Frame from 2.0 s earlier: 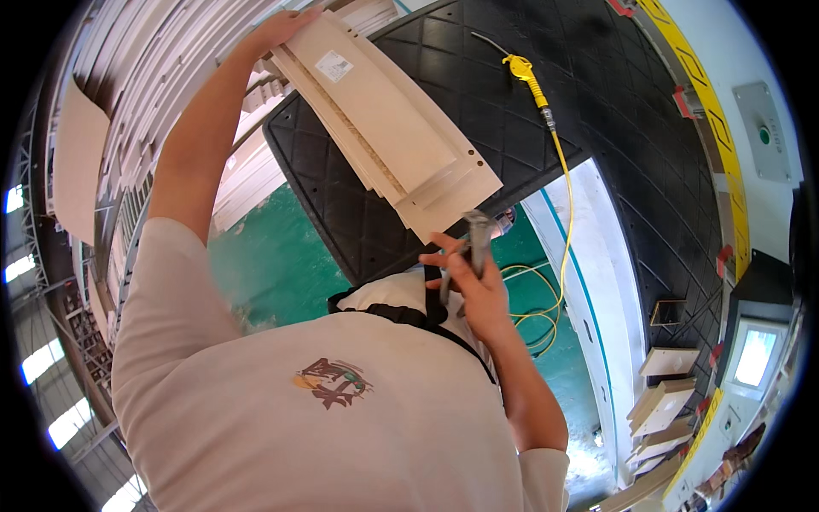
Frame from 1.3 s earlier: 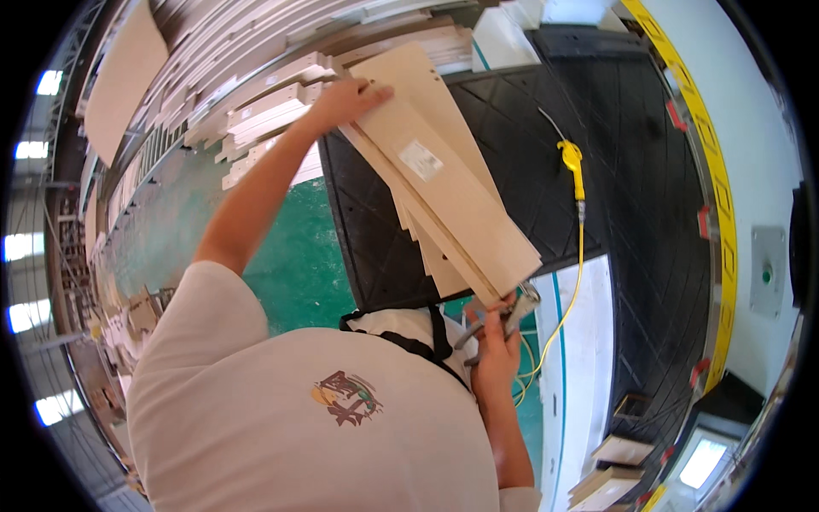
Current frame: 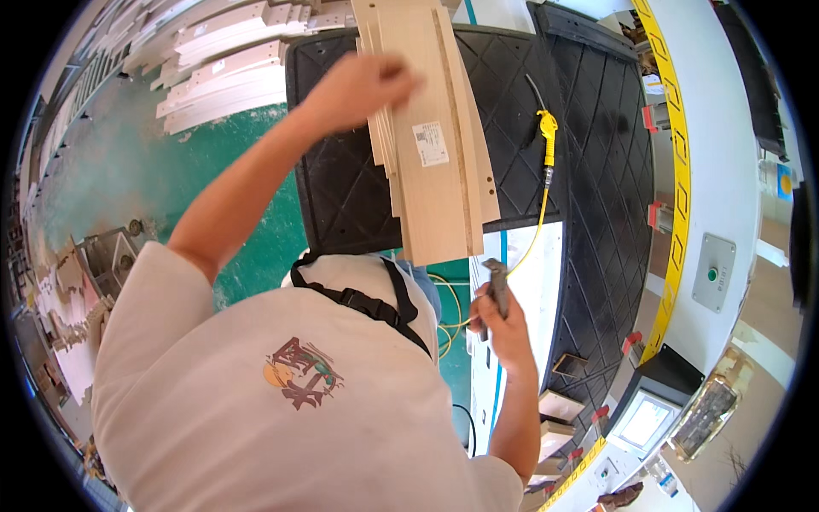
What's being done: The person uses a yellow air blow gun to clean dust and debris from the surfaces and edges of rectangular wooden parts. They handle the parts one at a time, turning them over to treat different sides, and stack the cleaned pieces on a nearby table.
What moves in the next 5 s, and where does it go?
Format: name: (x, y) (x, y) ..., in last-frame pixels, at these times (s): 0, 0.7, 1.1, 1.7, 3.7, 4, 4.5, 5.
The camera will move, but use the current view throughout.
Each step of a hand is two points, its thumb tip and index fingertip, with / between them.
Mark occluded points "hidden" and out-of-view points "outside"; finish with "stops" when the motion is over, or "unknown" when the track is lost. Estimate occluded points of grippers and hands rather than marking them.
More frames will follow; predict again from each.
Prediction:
yellow air blow gun: (548, 127) (548, 127) (548, 127) (548, 127) (544, 126) (567, 128) (488, 83) (410, 76)
grooved wooden board: (429, 128) (430, 134) (430, 132) (428, 136) (414, 130) (427, 125) (441, 121) (335, 83)
stack of wooden boards: (471, 147) (471, 147) (471, 147) (471, 147) (471, 147) (445, 103) (403, 98) (353, 109)
metal pliers: (496, 288) (474, 283) (475, 288) (474, 289) (586, 26) stops
left hand: (419, 92)/(401, 99) (464, 62)/(452, 29) (462, 60)/(450, 29) (462, 61)/(451, 30) (446, 64)/(444, 33) (402, 78)/(365, 55) (392, 82)/(369, 94) (321, 32)/(339, 43)
right hand: (482, 294)/(479, 291) (460, 290)/(465, 289) (463, 297)/(473, 281) (456, 297)/(470, 304) (547, 129)/(559, 125) (547, 151)/(549, 151) (479, 91)/(450, 102) (388, 80)/(390, 81)

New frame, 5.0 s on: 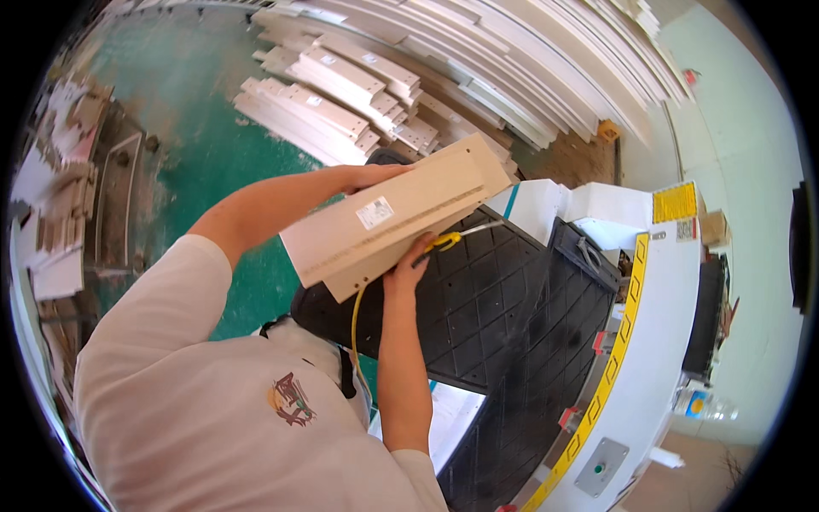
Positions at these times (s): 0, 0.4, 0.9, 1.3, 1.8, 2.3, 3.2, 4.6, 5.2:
yellow air blow gun: (445, 241) (454, 337) (381, 439) (412, 489) (482, 453) (527, 456) (456, 391) (484, 415) (512, 419)
grooved wooden board: (394, 207) (403, 201) (417, 203) (482, 342) (494, 376) (491, 381) (500, 364) stops
stack of wooden boards: (397, 241) (420, 222) (498, 267) stops
left hand: (415, 168)/(416, 179) (402, 177)/(410, 148) (399, 225)/(432, 184) (465, 351)/(504, 340) (460, 367)/(500, 361) (434, 350)/(475, 335) (489, 315)/(465, 331) (442, 323)/(480, 311) (441, 327)/(480, 311)
right hand: (429, 233)/(427, 230) (430, 346)/(423, 345) (369, 450)/(338, 431) (384, 487)/(382, 476) (459, 446)/(457, 443) (497, 457)/(491, 456) (452, 422)/(454, 411) (476, 428)/(464, 422) (493, 419)/(493, 417)

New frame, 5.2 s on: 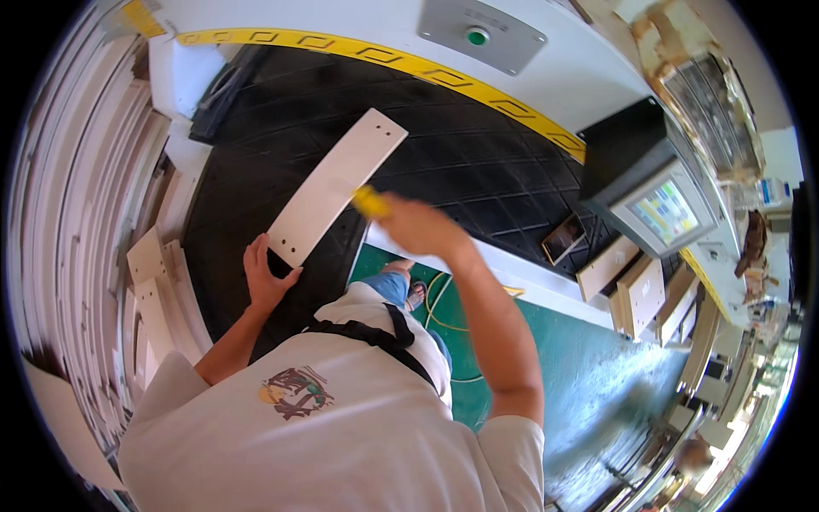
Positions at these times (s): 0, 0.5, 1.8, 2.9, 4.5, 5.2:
yellow air blow gun: (369, 202) (412, 166) (401, 229) (478, 143) (476, 342) (395, 266)
grooved wooden board: (337, 184) (333, 185) (306, 92) (302, 93) (303, 97) (302, 90)
left hand: (295, 269)/(266, 236) (294, 272)/(267, 239) (303, 150)/(268, 135) (297, 150)/(263, 136) (285, 147)/(259, 136) (285, 129)/(263, 123)
right hand: (377, 221)/(385, 213) (414, 183)/(430, 178) (409, 273)/(390, 243) (424, 217)/(463, 153) (478, 366)/(477, 346) (397, 305)/(393, 280)

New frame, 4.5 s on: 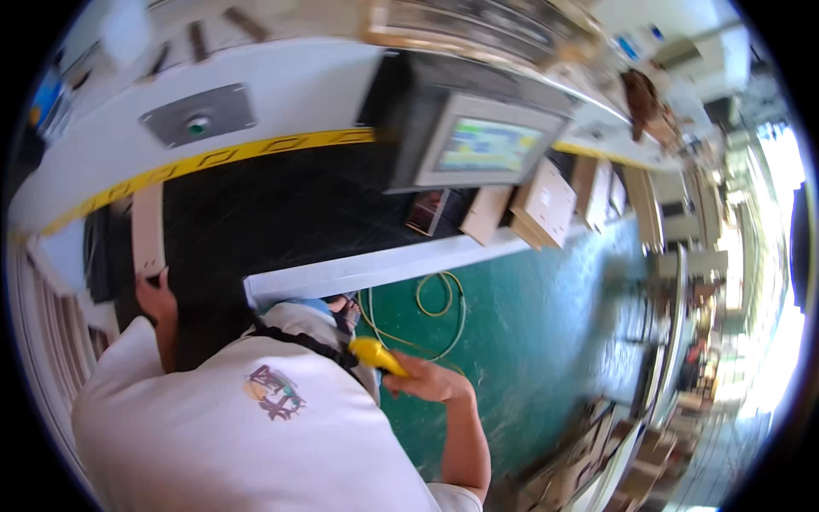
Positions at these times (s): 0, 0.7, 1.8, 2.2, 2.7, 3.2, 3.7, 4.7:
yellow air blow gun: (370, 352) (270, 328) (450, 439) (430, 438) (403, 434) (412, 433) (419, 442) (441, 440)
left hand: (162, 269)/(140, 272) (155, 253)/(138, 258) (317, 225)/(317, 221) (404, 210)/(397, 201) (413, 189)/(402, 192) (412, 202)/(404, 197) (412, 192)/(403, 194) (414, 201)/(402, 198)
right hand: (380, 372)/(376, 352) (290, 358)/(281, 337) (447, 458)/(441, 452) (426, 465)/(416, 442) (395, 462)/(391, 437) (408, 453)/(415, 446) (418, 459)/(418, 453) (424, 458)/(425, 441)

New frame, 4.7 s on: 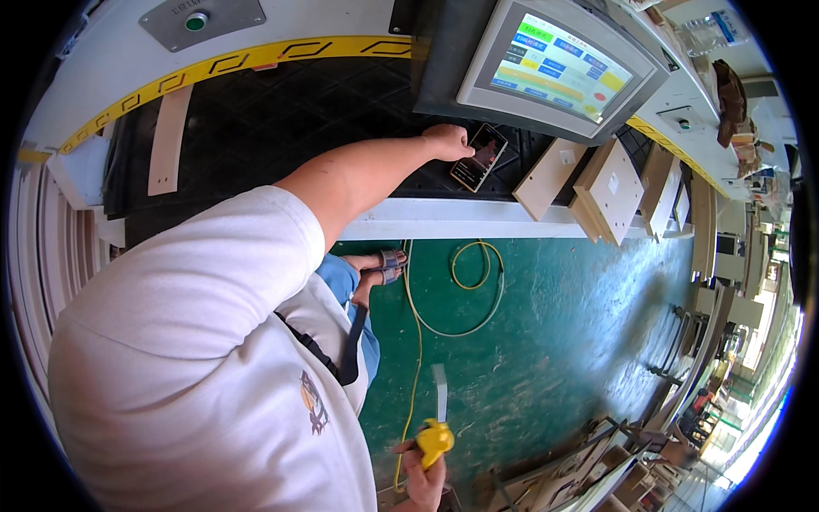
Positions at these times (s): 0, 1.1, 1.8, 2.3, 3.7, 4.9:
yellow air blow gun: (434, 440) (344, 325) (284, 247) (298, 241) (268, 252) (273, 248)
grooved wooden board: (169, 136) (169, 136) (191, 128) (194, 148) (190, 148) (168, 133)
left hand: (473, 156)/(460, 149) (203, 141)/(205, 141) (191, 154)/(178, 119) (246, 214)/(253, 154) (246, 195)/(227, 161) (180, 186)/(151, 183)
right hand: (408, 456)/(416, 436) (344, 352)/(354, 334) (302, 264)/(287, 284) (300, 267)/(311, 256) (276, 278)/(288, 264) (275, 285)/(273, 278)

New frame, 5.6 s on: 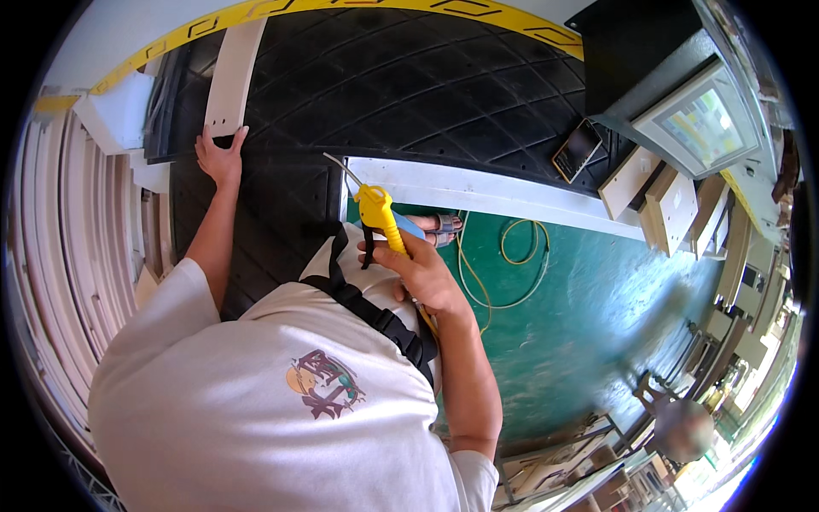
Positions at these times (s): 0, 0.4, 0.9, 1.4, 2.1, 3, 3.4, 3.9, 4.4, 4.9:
yellow air blow gun: (376, 209) (361, 182) (388, 142) (391, 79) (354, 218) (499, 342) (532, 474) (526, 460) (508, 421) (435, 349)
right hand: (379, 251)/(370, 246) (364, 249)/(354, 218) (363, 234)/(364, 177) (333, 196)/(353, 99) (356, 251)/(357, 239) (500, 375)/(505, 351) (512, 501)/(524, 480) (510, 483)/(511, 473) (493, 440)/(495, 426) (451, 370)/(462, 347)

